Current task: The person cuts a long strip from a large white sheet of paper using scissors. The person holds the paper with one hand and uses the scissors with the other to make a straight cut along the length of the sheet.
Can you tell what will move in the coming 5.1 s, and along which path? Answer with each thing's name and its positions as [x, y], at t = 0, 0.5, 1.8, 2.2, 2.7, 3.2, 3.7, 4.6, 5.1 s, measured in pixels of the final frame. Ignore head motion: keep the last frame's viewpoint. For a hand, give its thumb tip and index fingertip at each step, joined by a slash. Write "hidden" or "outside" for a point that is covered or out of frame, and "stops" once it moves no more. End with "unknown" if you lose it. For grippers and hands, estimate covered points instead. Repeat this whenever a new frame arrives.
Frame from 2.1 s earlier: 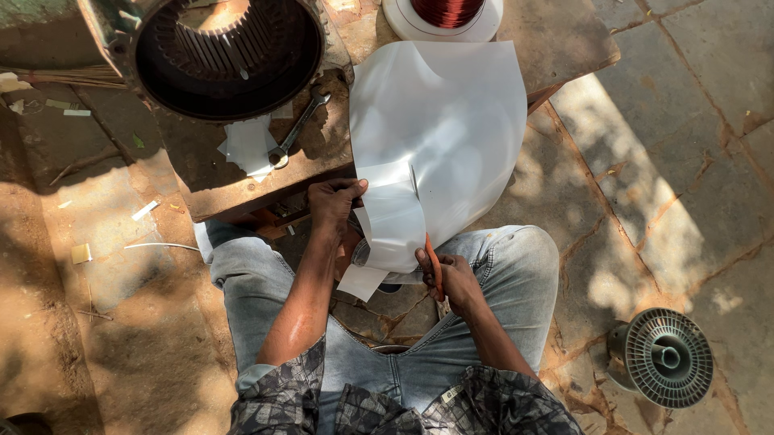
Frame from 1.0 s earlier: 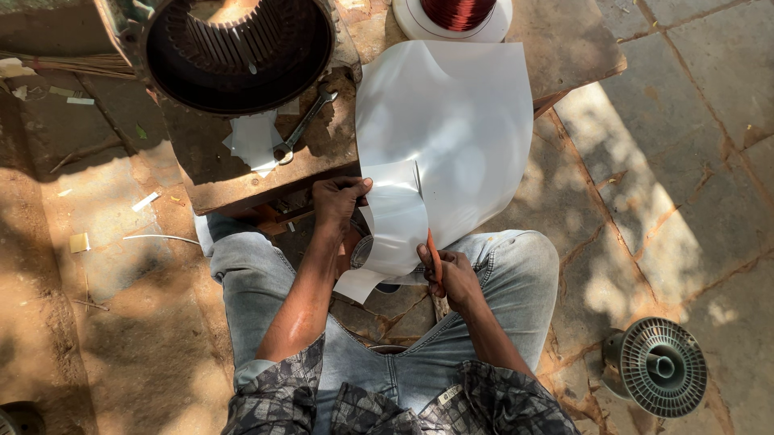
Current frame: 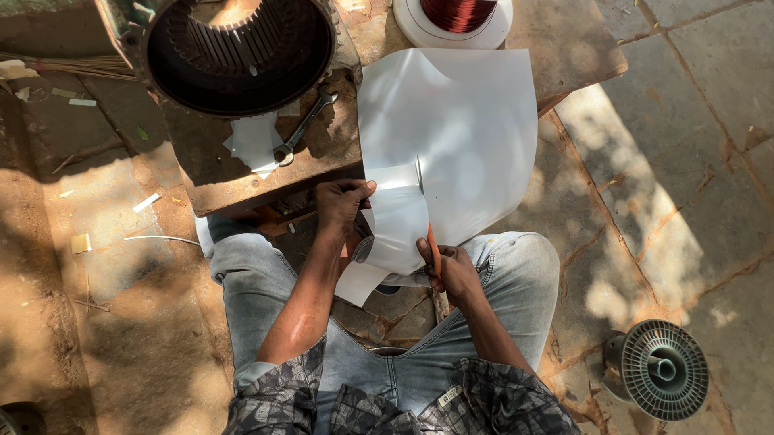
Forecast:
orange-handled scissors: [431, 230] [429, 232] [430, 232] [430, 233] [430, 230] [428, 224] [425, 219] [425, 212] [424, 207]
small white paper template: [392, 176] [393, 177] [392, 159] stops
left hand: [374, 184]/[369, 187] [374, 185]/[370, 189] [371, 165]/[368, 165] [370, 164]/[366, 165] [369, 167]/[368, 172] [368, 165]/[368, 165] stops
right hand: [421, 240]/[422, 265] [419, 244]/[421, 267] [421, 249]/[419, 263] [421, 249]/[419, 262] [420, 244]/[419, 263] [418, 239]/[420, 262] [416, 231]/[421, 255] [414, 224]/[418, 248] [416, 219]/[416, 242]

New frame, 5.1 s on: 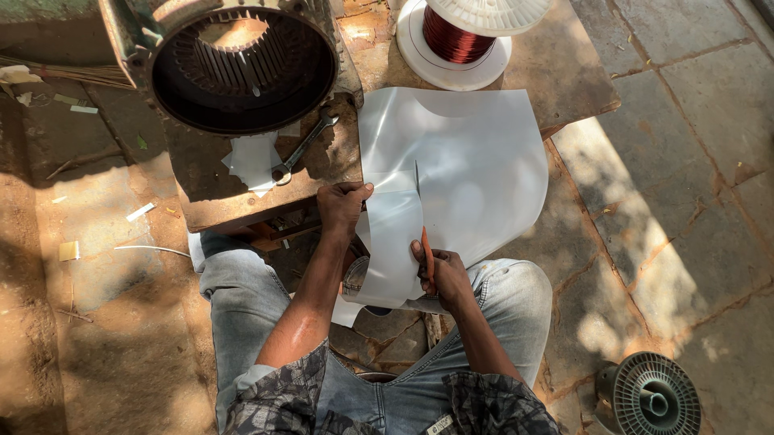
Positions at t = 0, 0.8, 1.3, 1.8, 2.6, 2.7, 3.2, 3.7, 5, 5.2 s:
orange-handled scissors: [423, 231] [421, 220] [421, 223] [424, 223] [425, 223] [426, 223] [425, 222] [425, 222] [427, 208] [426, 208]
large white paper sheet: [460, 169] [460, 174] [466, 169] [471, 177] [471, 180] [472, 179] [470, 178] [471, 177] [468, 172] [466, 170]
small white paper template: [391, 181] [390, 182] [387, 167] [394, 147] [393, 146] [394, 145] [393, 147] [393, 145] [392, 141] [391, 139]
left hand: [370, 187]/[368, 187] [369, 190]/[367, 188] [365, 172]/[361, 177] [373, 146]/[369, 150] [371, 146]/[368, 150] [371, 146]/[368, 150] [371, 148]/[367, 154] [373, 146]/[370, 154] [371, 144]/[367, 159] [372, 143]/[367, 160]
right hand: [415, 242]/[415, 265] [412, 235]/[414, 255] [416, 237]/[418, 260] [420, 239]/[427, 262] [422, 239]/[430, 261] [422, 239]/[429, 261] [422, 238]/[427, 260] [423, 239]/[425, 259] [421, 224]/[426, 247] [419, 223]/[424, 248]

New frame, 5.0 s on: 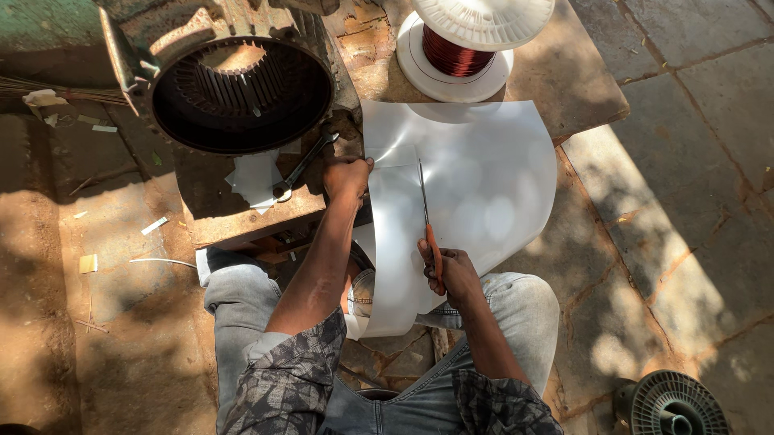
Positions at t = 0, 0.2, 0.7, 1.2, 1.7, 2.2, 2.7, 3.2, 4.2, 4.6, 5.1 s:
orange-handled scissors: [428, 225] [427, 224] [428, 221] [426, 214] [422, 211] [423, 206] [420, 204] [422, 202] [421, 191] stops
small white paper template: [393, 157] [392, 155] [393, 158] [392, 159] [392, 164] [393, 162] [392, 163] [393, 162] [392, 162] [395, 161] [393, 125]
left hand: [372, 160]/[368, 176] [374, 159]/[368, 176] [373, 162]/[371, 176] [371, 164]/[371, 178] [371, 164]/[368, 174] [372, 164]/[368, 186] [371, 166]/[367, 185] [372, 166]/[367, 180] [373, 170]/[367, 189] [373, 163]/[370, 177] [372, 132]/[368, 129]
right hand: [422, 241]/[428, 264] [420, 240]/[425, 264] [420, 236]/[431, 261] [420, 232]/[427, 252] [416, 225]/[429, 248] [418, 223]/[429, 245] [413, 216]/[429, 244] [414, 213]/[431, 242] [415, 202]/[429, 227] stops

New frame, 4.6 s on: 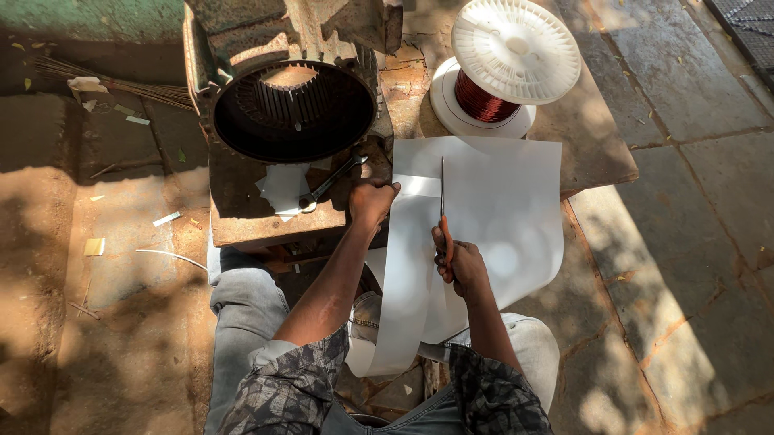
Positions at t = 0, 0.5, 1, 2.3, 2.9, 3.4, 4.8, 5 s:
orange-handled scissors: [443, 217] [443, 217] [445, 217] [447, 211] [447, 202] [445, 199] [441, 188] [440, 183]
large white paper sheet: [487, 221] [491, 218] [494, 218] [492, 210] [492, 202] stops
long white paper strip: [405, 284] [404, 278] [404, 278] [412, 276] [420, 275] [421, 276] [414, 285] [411, 282]
small white paper template: [417, 186] [420, 152] [421, 153] [417, 155] [415, 154] [413, 152] [415, 160] [417, 161]
left hand: [396, 185]/[391, 198] [399, 156]/[396, 153] [400, 155]/[394, 160] [397, 157]/[393, 160] [397, 156]/[394, 162] [397, 155]/[396, 161] [396, 162]/[395, 165] [396, 162]/[393, 174]
right hand: [434, 227]/[444, 254] [437, 229]/[442, 253] [439, 229]/[444, 252] [438, 224]/[446, 247] [437, 217]/[449, 241] [435, 214]/[448, 236] [435, 205]/[445, 229] [435, 197]/[444, 220]

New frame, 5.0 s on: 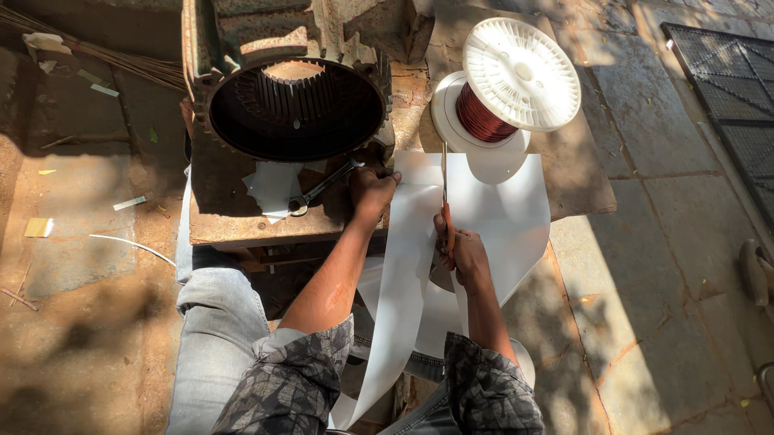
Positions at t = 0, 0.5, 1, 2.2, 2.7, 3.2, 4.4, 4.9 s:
orange-handled scissors: [445, 203] [445, 196] [448, 196] [488, 274] [528, 306] outside [370, 348] [507, 320]
large white paper sheet: [493, 231] [494, 231] [496, 235] [502, 245] [572, 263] [353, 272] [142, 397] [142, 397]
long white paper strip: [400, 300] [394, 298] [393, 297] [365, 372] [376, 369] [379, 349] [351, 348] [428, 334]
small white paper template: [420, 176] [419, 176] [424, 182] hidden hidden hidden [347, 287] [311, 274]
left hand: [399, 174]/[393, 186] [400, 175]/[396, 184] [403, 179]/[393, 191] [360, 313]/[366, 311] [369, 305]/[368, 313] [369, 292]/[363, 282] [325, 287]/[330, 277] [278, 270]/[280, 251]
right hand: [438, 217]/[444, 241] [438, 212]/[445, 239] [442, 211]/[446, 235] [443, 287]/[494, 290] [502, 272]/[497, 285] outside/[411, 410] [328, 369]/[347, 362] [459, 330]/[464, 313]

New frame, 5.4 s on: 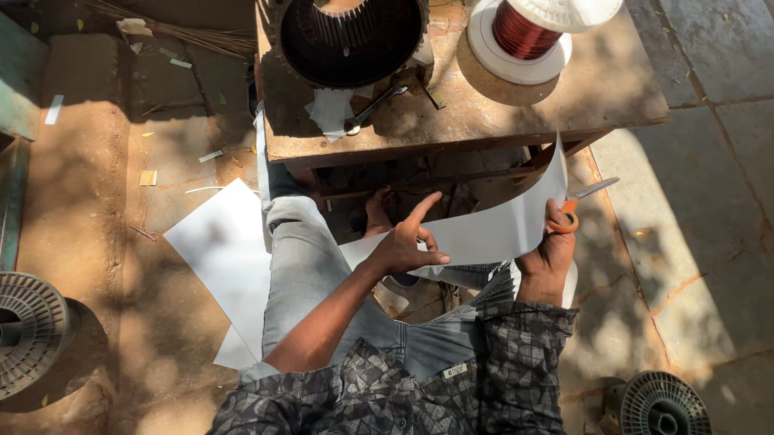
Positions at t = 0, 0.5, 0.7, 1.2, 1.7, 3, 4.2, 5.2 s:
orange-handled scissors: [572, 203] [750, 178] [716, 141] [615, 121] [596, 86] [390, 218] [369, 226] [363, 216]
long white paper strip: [474, 237] [571, 198] [552, 172] [478, 183] [457, 176] [445, 136] [430, 129] [421, 135]
small white paper template: hidden hidden hidden hidden hidden [302, 245] [321, 237] [316, 234]
left hand: [443, 262]/[435, 204] [392, 268]/[388, 270] [357, 253]/[348, 258] [371, 200]/[365, 221] [363, 221]/[357, 237] [292, 244]/[288, 216] [316, 232]/[314, 233] [309, 229]/[311, 231]
right hand: [555, 202]/[548, 186] [696, 156]/[693, 142] [653, 129]/[660, 125] [572, 128]/[579, 144] [571, 92]/[573, 108] [359, 223]/[362, 228] [334, 247]/[344, 242] [330, 246]/[343, 245]

